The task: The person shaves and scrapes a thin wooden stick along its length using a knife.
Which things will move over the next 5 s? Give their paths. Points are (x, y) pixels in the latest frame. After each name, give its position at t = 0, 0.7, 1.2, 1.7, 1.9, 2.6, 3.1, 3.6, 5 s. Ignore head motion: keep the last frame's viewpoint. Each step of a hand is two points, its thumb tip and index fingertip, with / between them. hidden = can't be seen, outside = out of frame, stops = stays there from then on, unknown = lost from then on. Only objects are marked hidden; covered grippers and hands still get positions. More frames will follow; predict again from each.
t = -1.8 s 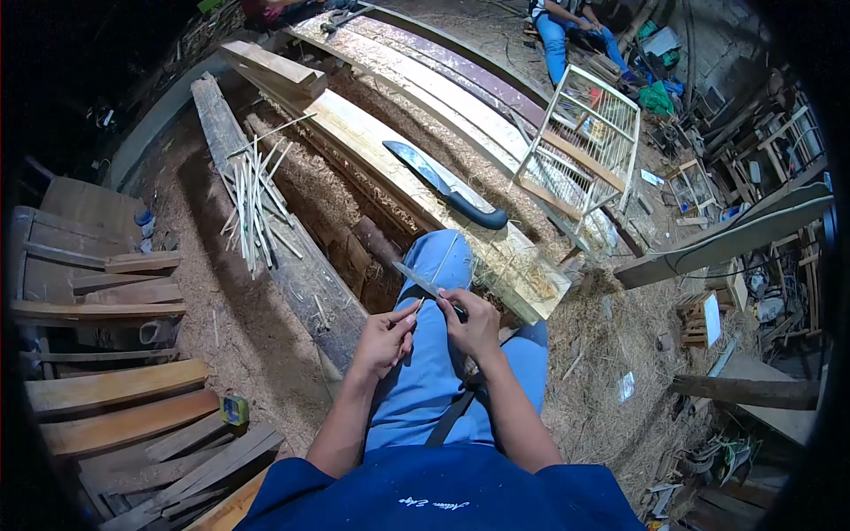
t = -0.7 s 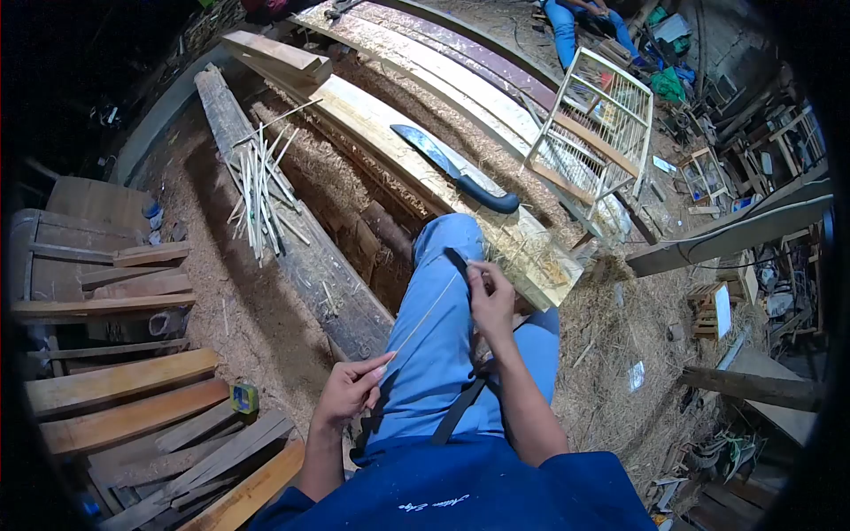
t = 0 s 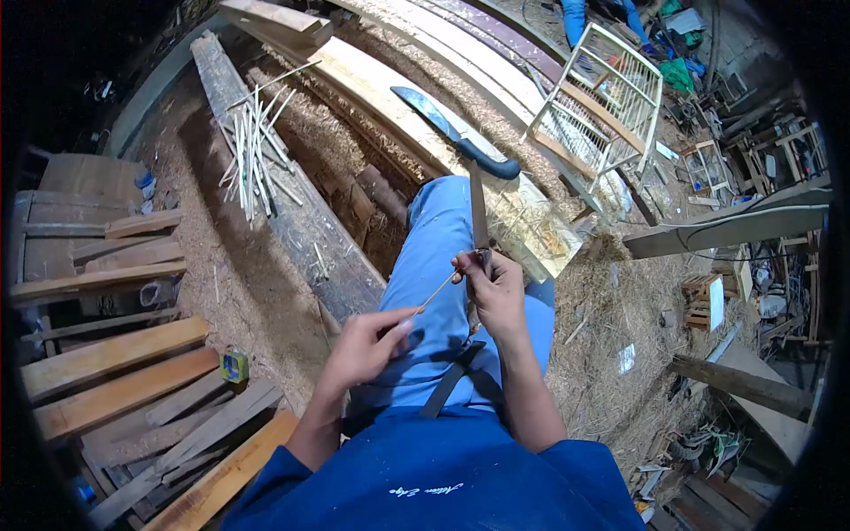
small carving knife: (481, 236) (470, 331) (458, 380) (498, 426) (597, 355) (484, 237) (354, 199) (430, 175) (394, 264)
thin wooden stick: (428, 301) (443, 323) (435, 365) (457, 407) (481, 388) (414, 227) (354, 172) (352, 225) (379, 297)
left hand: (407, 329)/(420, 316) (436, 329)/(446, 327) (421, 375)/(429, 370) (443, 427)/(453, 411) (445, 407)/(454, 397) (390, 259)/(411, 235) (327, 220)/(350, 190) (330, 262)/(344, 239) (379, 295)/(387, 298)
right hand: (462, 254)/(453, 263) (467, 346)/(449, 329) (465, 381)/(431, 358) (504, 442)/(459, 402) (603, 365)/(563, 323) (486, 269)/(484, 196) (370, 238)/(344, 174) (437, 199)/(428, 167) (392, 272)/(402, 272)

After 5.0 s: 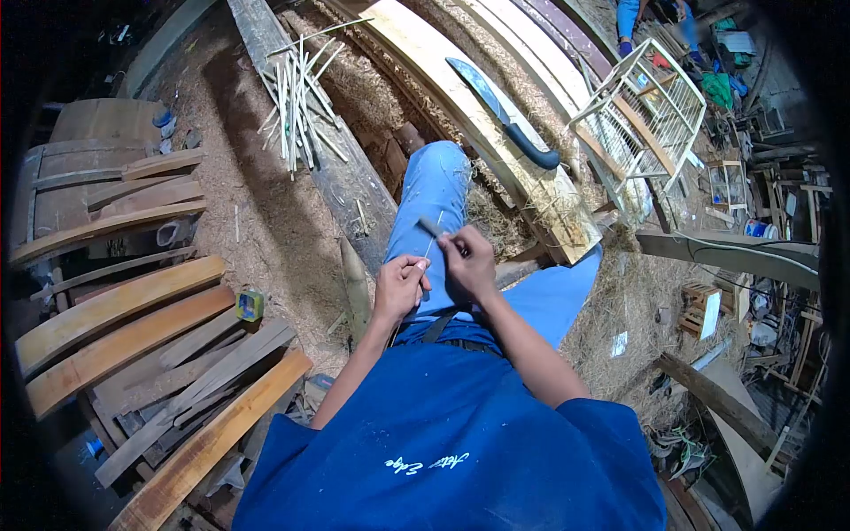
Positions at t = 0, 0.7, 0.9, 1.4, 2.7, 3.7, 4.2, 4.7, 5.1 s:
small carving knife: (442, 236) (440, 236) (437, 237) (436, 236) (552, 262) (566, 318) (594, 315) (588, 312) (566, 326)
thin wooden stick: (424, 263) (421, 265) (420, 261) (421, 261) (522, 228) (553, 296) (548, 292) (548, 292) (554, 281)
left hand: (424, 261)/(430, 264) (419, 263)/(426, 265) (419, 258)/(427, 261) (419, 260)/(428, 262) (516, 230)/(526, 239) (538, 300)/(542, 302) (538, 288)/(538, 296) (532, 296)/(533, 302) (531, 290)/(545, 287)
right hand: (440, 243)/(448, 244) (440, 240)/(448, 240) (434, 240)/(443, 240) (437, 239)/(445, 237) (552, 263)/(534, 236) (569, 313)/(541, 287) (604, 302)/(591, 259) (589, 306)/(571, 268) (571, 323)/(548, 272)

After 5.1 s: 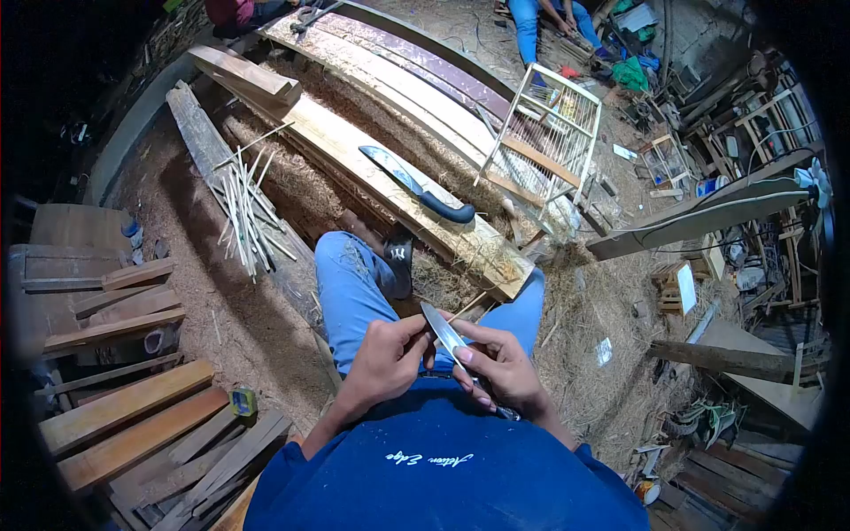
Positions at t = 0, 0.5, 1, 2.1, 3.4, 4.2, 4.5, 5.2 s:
small carving knife: (461, 354) (465, 350) (471, 348) (480, 337) (472, 348) (476, 313) (426, 300) (384, 300)
thin wooden stick: (448, 323) (440, 326) (442, 321) (442, 320) (428, 316) (393, 286) (367, 293) (369, 302)
left hand: (429, 334)/(442, 329) (428, 329)/(433, 332) (431, 334)/(439, 324) (425, 332)/(435, 325) (416, 329)/(425, 330) (388, 300)/(396, 291) (367, 295)/(369, 281) (368, 298)/(368, 294)
right hand: (459, 351)/(439, 317) (464, 343)/(450, 305) (470, 341)/(453, 309) (478, 332)/(473, 295) (471, 342)/(460, 295) (476, 290)/(466, 261) (414, 272)/(409, 261) (384, 303)/(377, 290)

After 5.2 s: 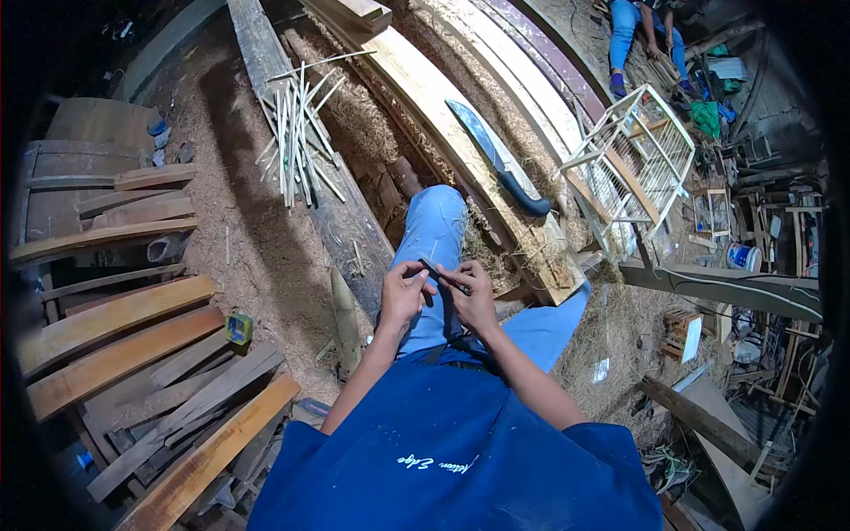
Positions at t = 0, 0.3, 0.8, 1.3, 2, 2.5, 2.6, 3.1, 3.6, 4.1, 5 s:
small carving knife: (445, 279) (448, 276) (453, 263) (448, 276) (445, 286) (453, 268) (447, 279) (447, 272) (456, 266) (485, 263) (511, 275)
thin wooden stick: (425, 275) (425, 277) (427, 280) (426, 279) (428, 281) (428, 280) (426, 278) (425, 280) (427, 279) (436, 278) (475, 287)
left hand: (426, 271)/(426, 265) (427, 274)/(427, 271) (427, 278)/(428, 273) (427, 278)/(429, 273) (429, 278)/(429, 275) (429, 279)/(428, 275) (428, 277)/(428, 274) (427, 279)/(428, 275) (428, 278)/(429, 276) (429, 280)/(435, 279) (472, 289)/(474, 292)
right hand: (444, 282)/(440, 267) (448, 282)/(444, 267) (454, 271)/(452, 257) (450, 281)/(447, 269) (444, 288)/(442, 276) (453, 277)/(452, 265) (449, 281)/(446, 270) (450, 279)/(449, 266) (457, 276)/(454, 261) (464, 252)/(456, 257) (485, 268)/(482, 275)

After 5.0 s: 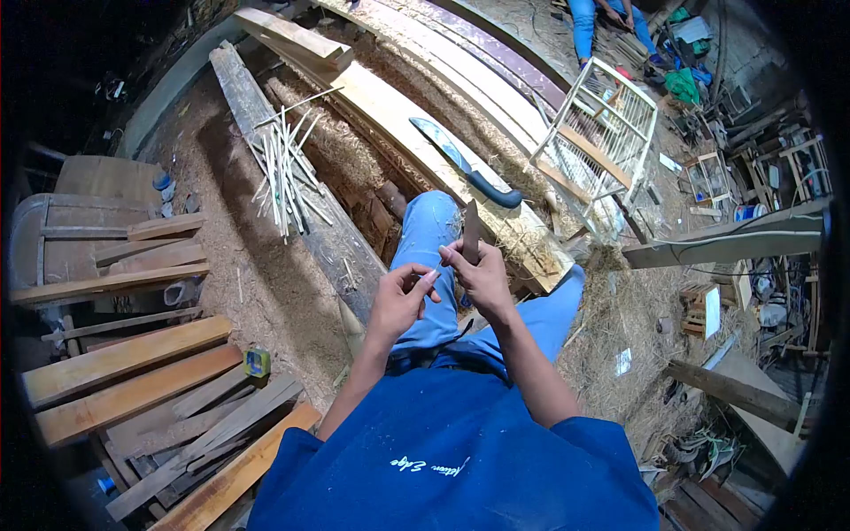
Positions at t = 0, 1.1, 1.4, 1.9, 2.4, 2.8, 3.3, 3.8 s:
small carving knife: (470, 255) (498, 293) (479, 301) (484, 304) stops
thin wooden stick: (437, 271) (436, 336) (436, 333) (443, 344) stops
left hand: (433, 272)/(438, 277) (461, 288)/(463, 282) (461, 294)/(462, 293) (468, 303)/(470, 305) stops
right hand: (443, 251)/(444, 260) (494, 300)/(493, 289) (479, 303)/(484, 300) (485, 309)/(490, 307) (483, 310)/(487, 310) stops

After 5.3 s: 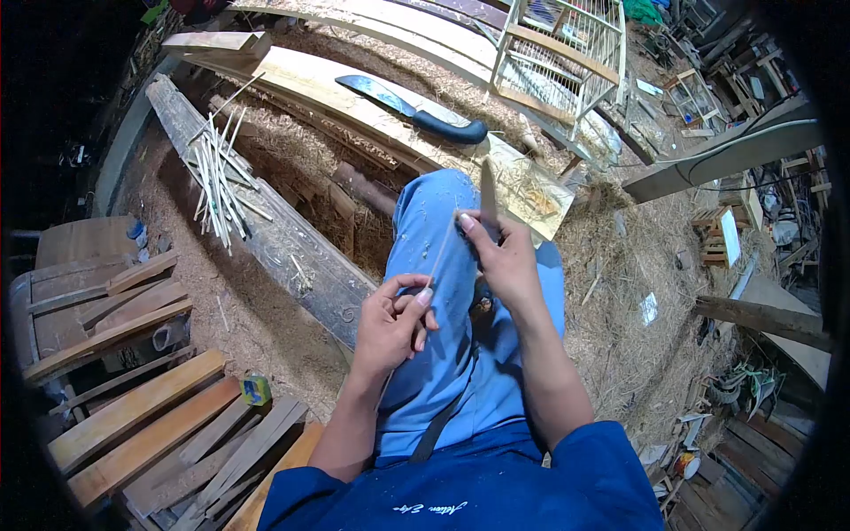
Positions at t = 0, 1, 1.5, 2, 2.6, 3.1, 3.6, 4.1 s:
small carving knife: (489, 223) (466, 228) (460, 234) (456, 238) (462, 231) (458, 233) (455, 227) (455, 225)
thin wooden stick: (425, 292) (434, 272) (434, 273) (429, 289) (423, 310) (427, 288) (427, 279) (423, 293)
left hand: (432, 292)/(435, 285) (441, 258)/(442, 258) (442, 260)/(442, 256) (432, 277)/(434, 273) (423, 308)/(426, 306) (426, 278)/(432, 278) (429, 275)/(430, 274) (425, 289)/(426, 288)
right hand: (466, 222)/(465, 227) (473, 238)/(478, 237) (465, 243)/(471, 241) (462, 245)/(470, 242) (464, 240)/(472, 238) (455, 241)/(467, 244) (448, 233)/(464, 235) (444, 228)/(469, 240)

